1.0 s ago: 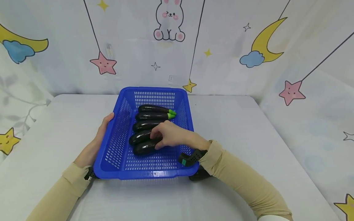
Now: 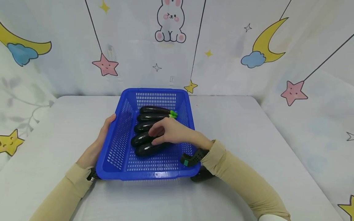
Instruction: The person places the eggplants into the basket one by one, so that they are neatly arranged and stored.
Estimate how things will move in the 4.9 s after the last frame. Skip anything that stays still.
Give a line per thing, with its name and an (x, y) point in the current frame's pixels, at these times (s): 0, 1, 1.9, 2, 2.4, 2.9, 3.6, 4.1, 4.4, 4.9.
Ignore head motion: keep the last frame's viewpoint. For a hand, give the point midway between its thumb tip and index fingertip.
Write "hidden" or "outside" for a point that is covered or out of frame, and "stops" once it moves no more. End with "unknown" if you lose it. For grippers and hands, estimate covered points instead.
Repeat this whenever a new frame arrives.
dark purple eggplant with green stem: (205, 175) (205, 175) (205, 175) (205, 175) (205, 175) (205, 175) (212, 172) (213, 173) (213, 173) (213, 168)
right hand: (151, 140) (191, 130) (209, 142) (210, 143) (208, 151) (205, 165) (205, 170) (206, 173) (206, 173) (207, 168)

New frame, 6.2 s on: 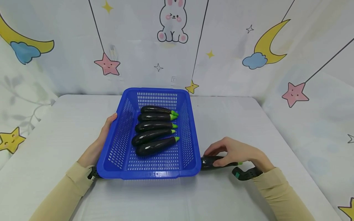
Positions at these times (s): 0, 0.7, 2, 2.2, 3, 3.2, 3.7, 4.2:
dark purple eggplant with green stem: (217, 162) (220, 160) (223, 158) (220, 155) (191, 140) (183, 139) (168, 137) (156, 141)
right hand: (211, 162) (216, 160) (222, 156) (219, 152) (187, 137) (177, 136) (160, 135) (147, 137)

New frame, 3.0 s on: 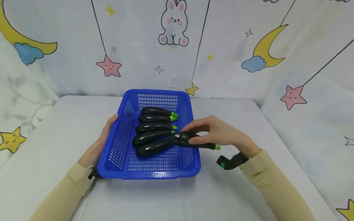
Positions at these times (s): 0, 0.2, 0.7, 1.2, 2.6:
dark purple eggplant with green stem: (191, 141) (183, 140) (169, 138) (157, 141) (154, 163)
right hand: (187, 138) (177, 137) (161, 135) (148, 138) (147, 163)

